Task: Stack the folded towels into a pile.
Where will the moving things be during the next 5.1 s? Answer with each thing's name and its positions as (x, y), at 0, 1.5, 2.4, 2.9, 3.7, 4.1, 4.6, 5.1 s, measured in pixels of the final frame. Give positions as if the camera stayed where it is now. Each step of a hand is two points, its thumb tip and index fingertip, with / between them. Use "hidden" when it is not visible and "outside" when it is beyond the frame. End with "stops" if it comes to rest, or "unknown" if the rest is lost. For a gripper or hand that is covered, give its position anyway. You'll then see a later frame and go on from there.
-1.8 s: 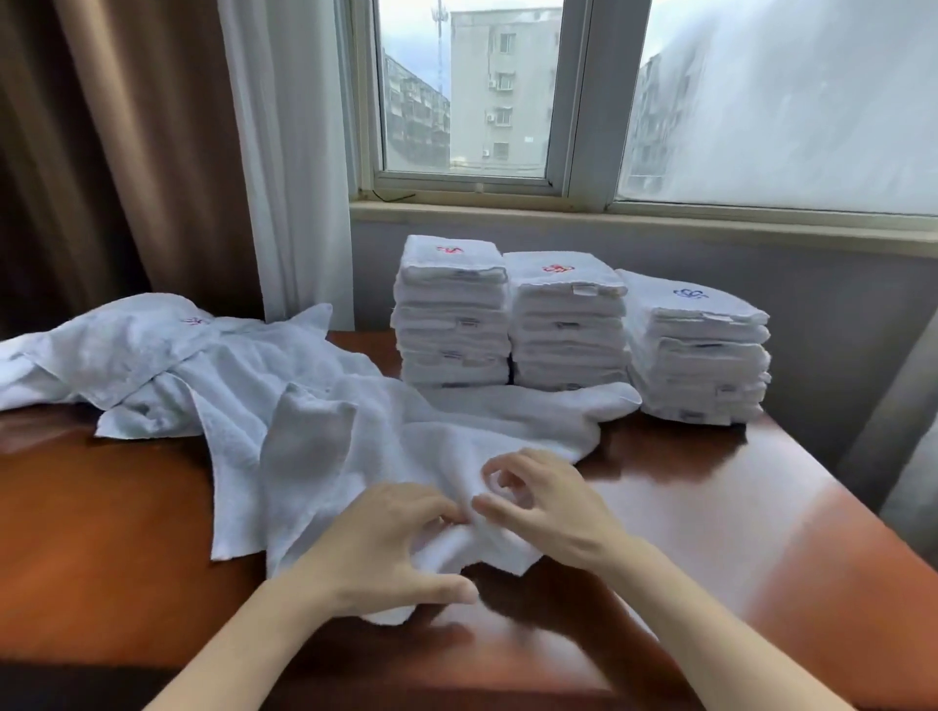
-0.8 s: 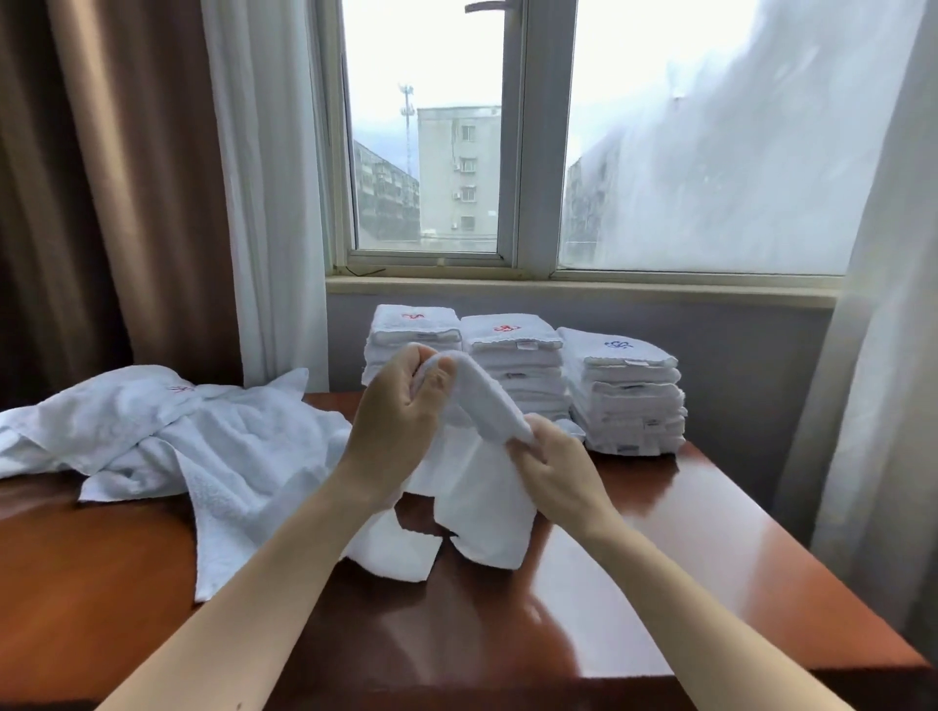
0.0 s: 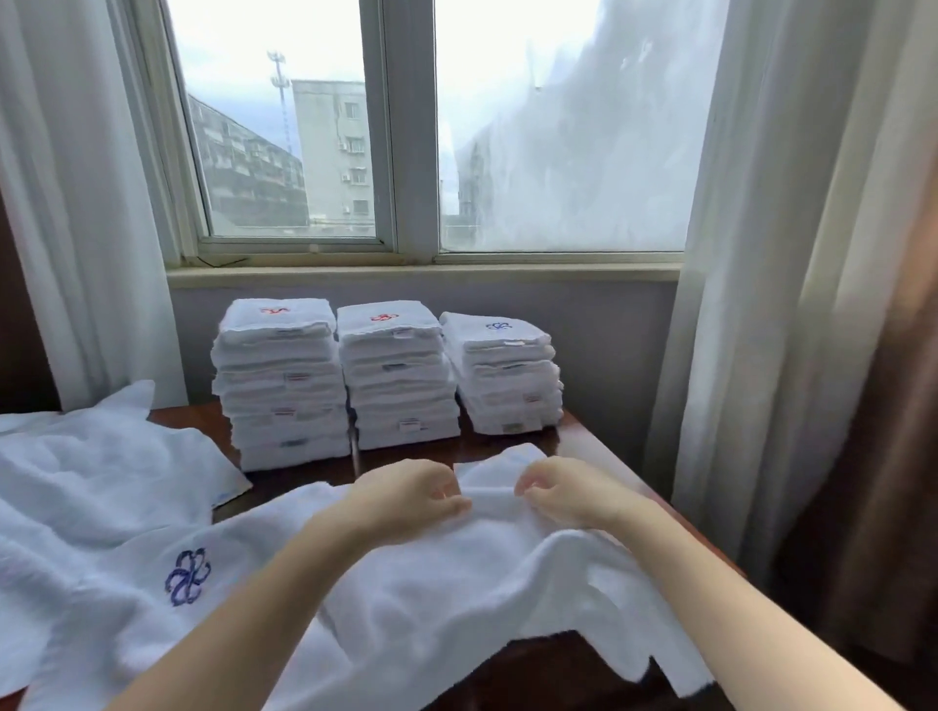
white towel with blue flower logo: (418, 586) (492, 468) (473, 589) (469, 592) (417, 570) (384, 585) (390, 573) (361, 566)
left hand: (470, 496)/(451, 508) (446, 319)/(434, 321) (508, 512)/(499, 512) (495, 502)/(497, 473) (322, 453)/(334, 442) (264, 517)/(266, 512) (235, 467)/(230, 479) (126, 487)/(116, 480)
right hand: (532, 487)/(515, 496) (569, 294)/(586, 303) (578, 476)/(563, 472) (523, 489)/(527, 461) (381, 460)/(374, 434) (310, 491)/(306, 487) (333, 490)/(331, 472) (273, 500)/(281, 453)

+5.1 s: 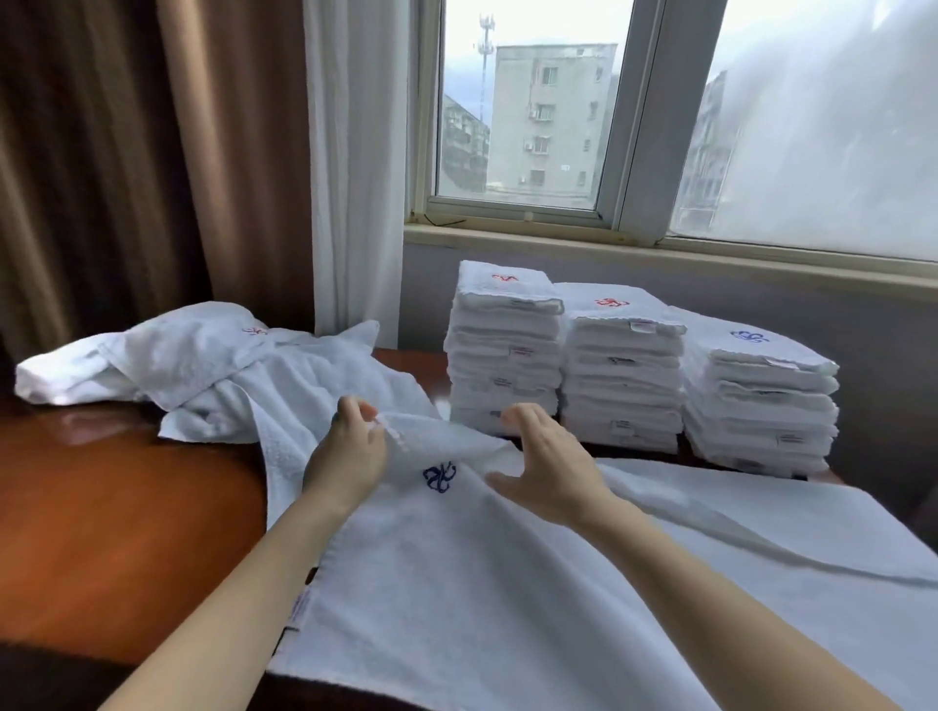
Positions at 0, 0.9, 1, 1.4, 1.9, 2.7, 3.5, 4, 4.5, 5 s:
white towel with blue flower logo: (564, 572) (516, 557) (517, 569) (543, 571) (584, 598) (573, 592) (639, 616) (619, 566) (647, 568) (630, 578)
left hand: (374, 422)/(367, 414) (337, 448)/(332, 459) (323, 443)/(328, 452) (367, 463)/(338, 437) (490, 549)/(517, 502) (493, 502)/(501, 505) (658, 554)/(658, 528) (780, 551)/(786, 529) (825, 550)/(805, 555) (796, 557)/(781, 570)
right hand: (489, 473)/(501, 428) (391, 377)/(385, 373) (358, 415)/(365, 423) (439, 460)/(430, 466) (579, 542)/(566, 526) (641, 524)/(627, 516) (743, 553)/(713, 516) (799, 567)/(803, 538) outside/(902, 546) (864, 551)/(842, 547)

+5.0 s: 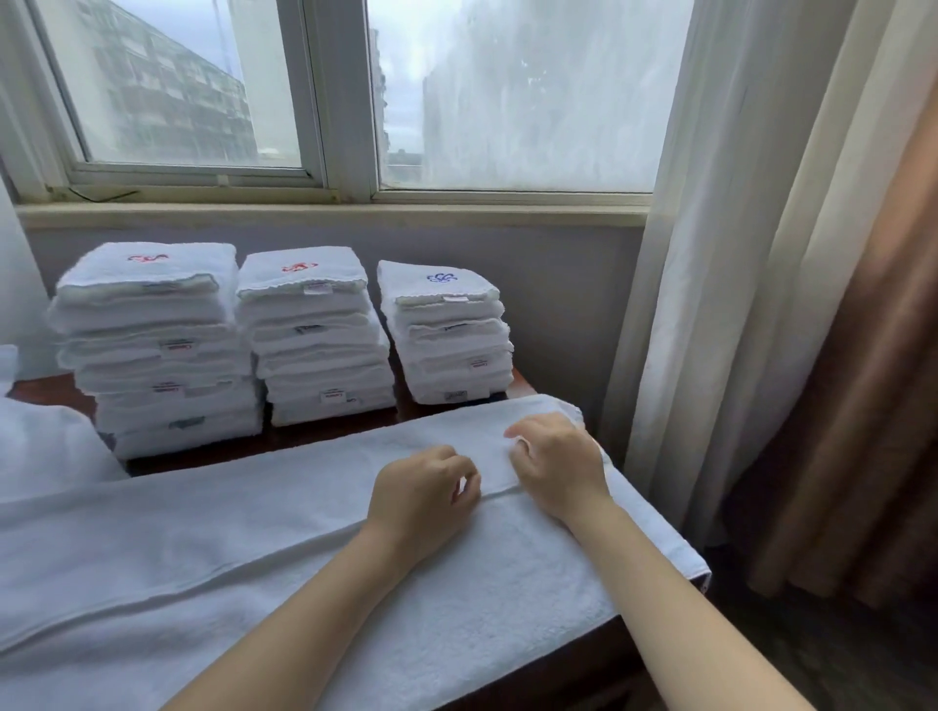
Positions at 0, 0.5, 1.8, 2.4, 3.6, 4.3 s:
white towel with blue flower logo: (337, 550) (307, 594) (248, 617) (281, 543) (274, 531) (240, 550)
left hand: (472, 468)/(465, 484) (246, 568)/(251, 521) outside outside (90, 558)/(105, 502) (27, 584)/(46, 525)
right hand: (524, 441)/(514, 443) (339, 530)/(329, 480) outside (144, 603)/(156, 594) (201, 485)/(198, 480) (176, 527)/(151, 493)

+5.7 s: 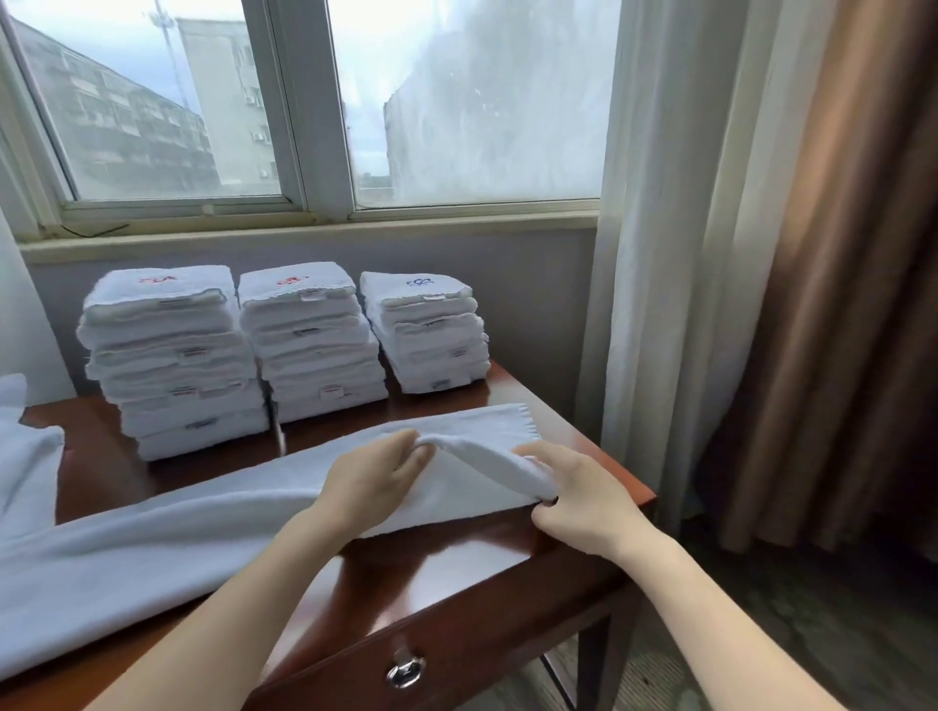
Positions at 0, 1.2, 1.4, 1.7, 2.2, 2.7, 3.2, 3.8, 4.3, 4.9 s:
white towel with blue flower logo: (278, 513) (320, 504) (318, 504) (314, 504) (244, 521) (120, 562) (134, 564) (139, 563) (257, 524) (310, 503)
left hand: (428, 443)/(404, 465) (426, 421)/(430, 422) (442, 410)/(446, 415) (480, 452)/(483, 431) (365, 345)/(423, 362) (257, 397)/(318, 429) (265, 467)/(258, 427) (300, 481)/(291, 445) (380, 455)/(362, 424) (70, 554)/(56, 515)
right hand: (542, 506)/(509, 457) (524, 423)/(545, 418) (514, 407)/(528, 408) (551, 399)/(543, 362) (407, 369)/(426, 316) (270, 434)/(292, 397) (341, 448)/(333, 432) (326, 472)/(332, 434) (401, 449)/(399, 416) (211, 512)/(199, 496)

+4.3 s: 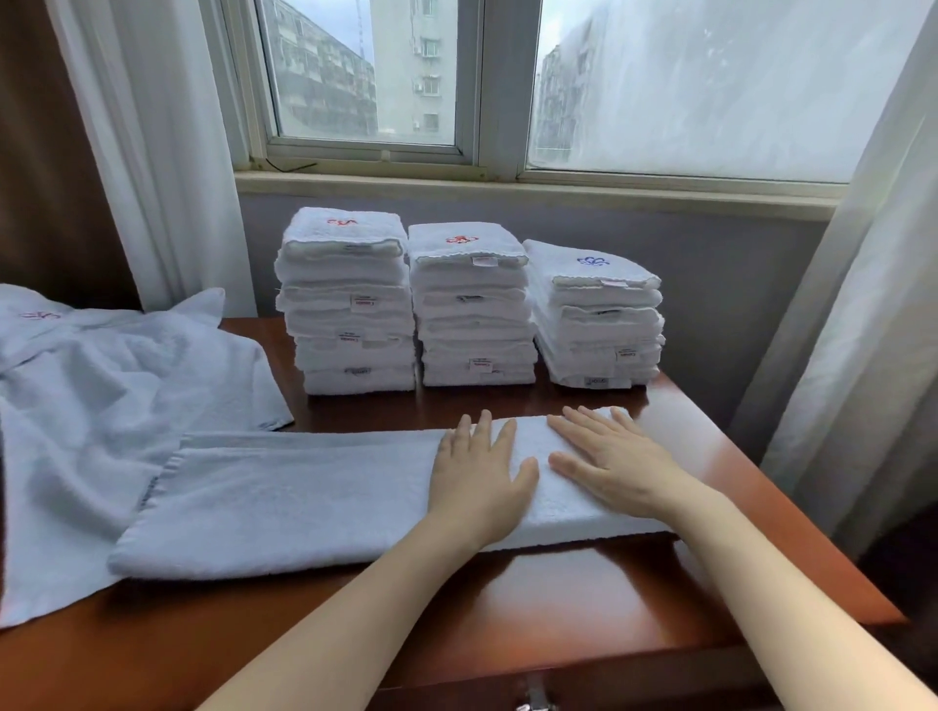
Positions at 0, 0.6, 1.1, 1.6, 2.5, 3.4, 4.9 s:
white towel with blue flower logo: (396, 491) (455, 492) (445, 490) (467, 485) (564, 464) (553, 480) (527, 515)
left hand: (527, 454)/(508, 412) (244, 477)/(238, 436) (219, 492)/(169, 443) (251, 412)/(240, 377) (537, 388)/(549, 362) (605, 509)/(562, 418) (451, 555)/(465, 452)
right hand: (551, 454)/(549, 413) (364, 474)/(353, 452) (308, 499)/(307, 493) (301, 464)/(301, 434) (650, 425)/(629, 392) (600, 421)/(578, 409) (596, 578)/(552, 459)

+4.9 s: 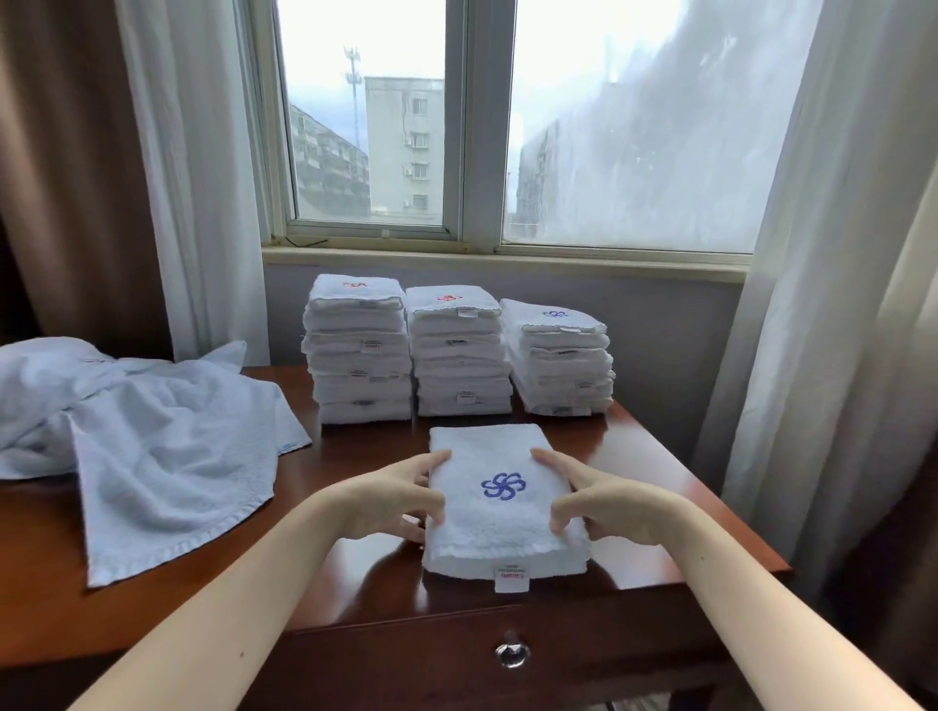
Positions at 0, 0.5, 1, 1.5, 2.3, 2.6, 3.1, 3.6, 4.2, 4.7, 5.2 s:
white towel with blue flower logo: (501, 498) (485, 433) (467, 294) (464, 233) (452, 287) stops
plain white towel: (176, 447) (176, 447) (176, 447) (176, 447) (176, 447) (176, 447) (176, 447) (176, 447) (200, 419) (238, 411) (241, 426)
left hand: (443, 523)/(453, 454) (417, 461)/(446, 371) (409, 324)/(419, 239) (416, 247)/(416, 191) (423, 292)/(427, 301) (431, 285)/(440, 292) (301, 358)/(312, 332) (175, 514)/(191, 481) (171, 491)/(214, 446) (163, 428)/(190, 388) (185, 430)/(187, 434)
right hand: (551, 532)/(520, 455) (538, 470)/(522, 396) (514, 327)/(505, 251) (492, 240)/(488, 194) (483, 289)/(485, 290) (480, 289)/(484, 296) (351, 356)/(335, 341) (215, 530)/(188, 492) (293, 441)/(297, 446) (340, 390)/(348, 396) (310, 430)/(319, 439)

